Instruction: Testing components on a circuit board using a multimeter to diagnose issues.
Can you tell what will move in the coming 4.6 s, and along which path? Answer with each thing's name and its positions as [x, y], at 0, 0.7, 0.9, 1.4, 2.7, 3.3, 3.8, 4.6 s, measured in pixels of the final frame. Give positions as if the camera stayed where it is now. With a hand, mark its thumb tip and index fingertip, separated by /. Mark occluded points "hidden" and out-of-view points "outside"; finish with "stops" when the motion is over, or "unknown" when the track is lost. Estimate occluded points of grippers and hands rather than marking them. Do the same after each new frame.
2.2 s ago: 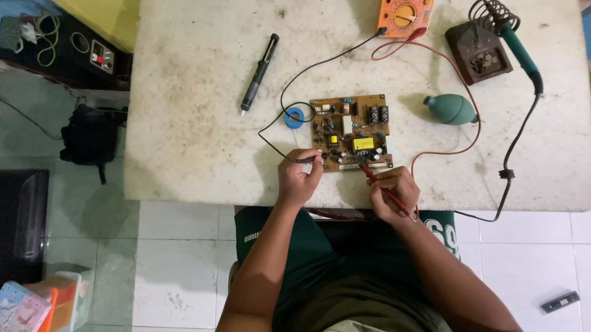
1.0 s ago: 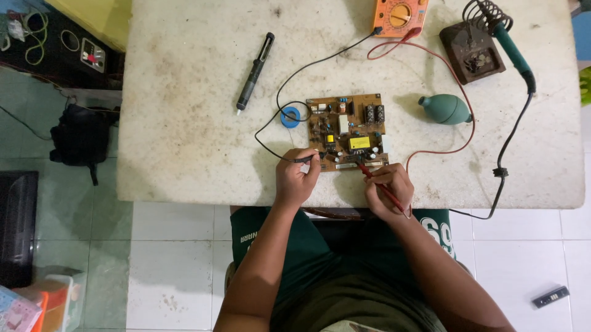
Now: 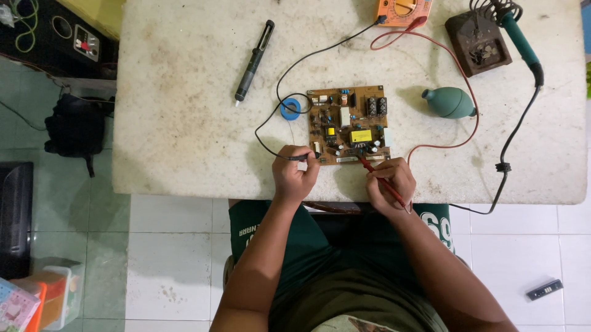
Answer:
red multimeter probe: [381, 180] [381, 179] [381, 180] [381, 179] [379, 191] stops
right hand: [372, 171]/[376, 175] [373, 171]/[375, 175] [372, 172]/[376, 176] [373, 172]/[375, 176] [374, 182]/[371, 188] [373, 185]/[370, 189] [369, 185]/[367, 189] [368, 186]/[367, 189]

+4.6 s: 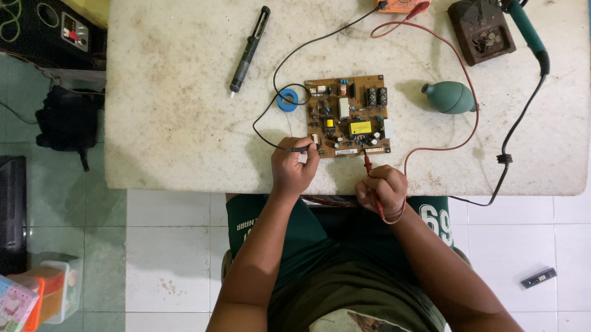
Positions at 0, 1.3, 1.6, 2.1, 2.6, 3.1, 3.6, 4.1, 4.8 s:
black multimeter probe: [304, 148] [343, 169] stops
red multimeter probe: [374, 185] [374, 184] [374, 183] [381, 180] [418, 130] [405, 120] stops
left hand: [312, 143]/[315, 147] [349, 167]/[353, 163] stops
right hand: [368, 178]/[366, 182] [367, 177]/[366, 180] [368, 177]/[366, 181] [375, 171]/[374, 175] [402, 127]/[406, 130] [388, 121]/[390, 117] [396, 118]/[394, 117] stops

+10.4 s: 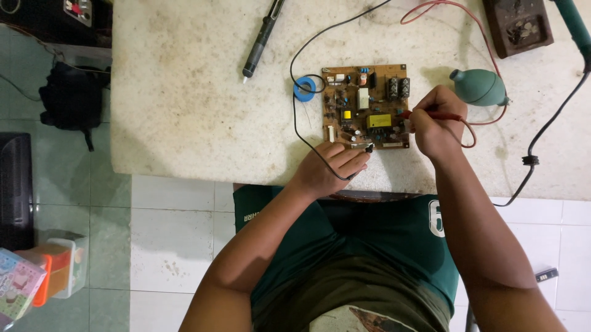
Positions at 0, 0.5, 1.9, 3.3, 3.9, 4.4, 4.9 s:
black multimeter probe: [361, 163] [361, 165] [361, 164] [360, 163] [359, 166] [354, 164] [341, 150]
red multimeter probe: [431, 114] [431, 113] [440, 116] [429, 118] [443, 121] [432, 180] [406, 181]
left hand: [367, 164]/[367, 156] [370, 167]/[371, 157] [367, 166]/[370, 156] [367, 166]/[370, 156] [366, 167]/[369, 157] [364, 164]/[367, 154] [352, 148]/[353, 139]
right hand: [418, 116]/[417, 114] [415, 116]/[413, 114] [431, 110]/[432, 108] [415, 118]/[416, 116] [428, 116]/[429, 117] [418, 170]/[428, 175] [399, 170]/[399, 175]

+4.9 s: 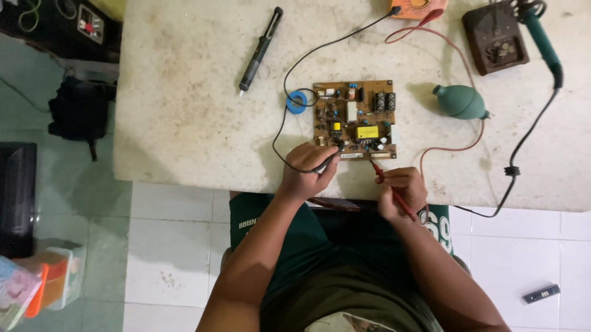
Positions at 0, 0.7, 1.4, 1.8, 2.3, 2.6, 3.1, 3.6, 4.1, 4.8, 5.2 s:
black multimeter probe: [329, 159] [338, 169] stops
red multimeter probe: [392, 189] [385, 187] [386, 188] [386, 188] [385, 188] [385, 188] [379, 183] [379, 183] [379, 184] [384, 188] [384, 188]
left hand: [339, 157]/[341, 149] [347, 167]/[350, 162] stops
right hand: [385, 179]/[385, 183] [381, 177]/[380, 182] [382, 177]/[380, 182] [382, 178]/[381, 182] [382, 178]/[381, 182] [380, 178]/[379, 182] [372, 174]/[372, 175] [373, 173]/[371, 175] [375, 173]/[373, 176] [379, 176]/[377, 181] [380, 176]/[378, 181]

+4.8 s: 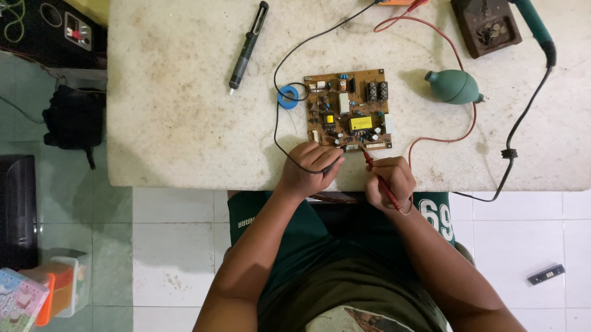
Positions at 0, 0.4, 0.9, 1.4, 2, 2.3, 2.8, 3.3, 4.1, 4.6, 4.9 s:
black multimeter probe: [333, 161] [334, 162] [333, 162] [330, 162] [313, 158] stops
left hand: [343, 157]/[343, 153] [343, 157]/[342, 154] [343, 158]/[343, 154] [338, 158]/[340, 155] [322, 152]/[324, 154] stops

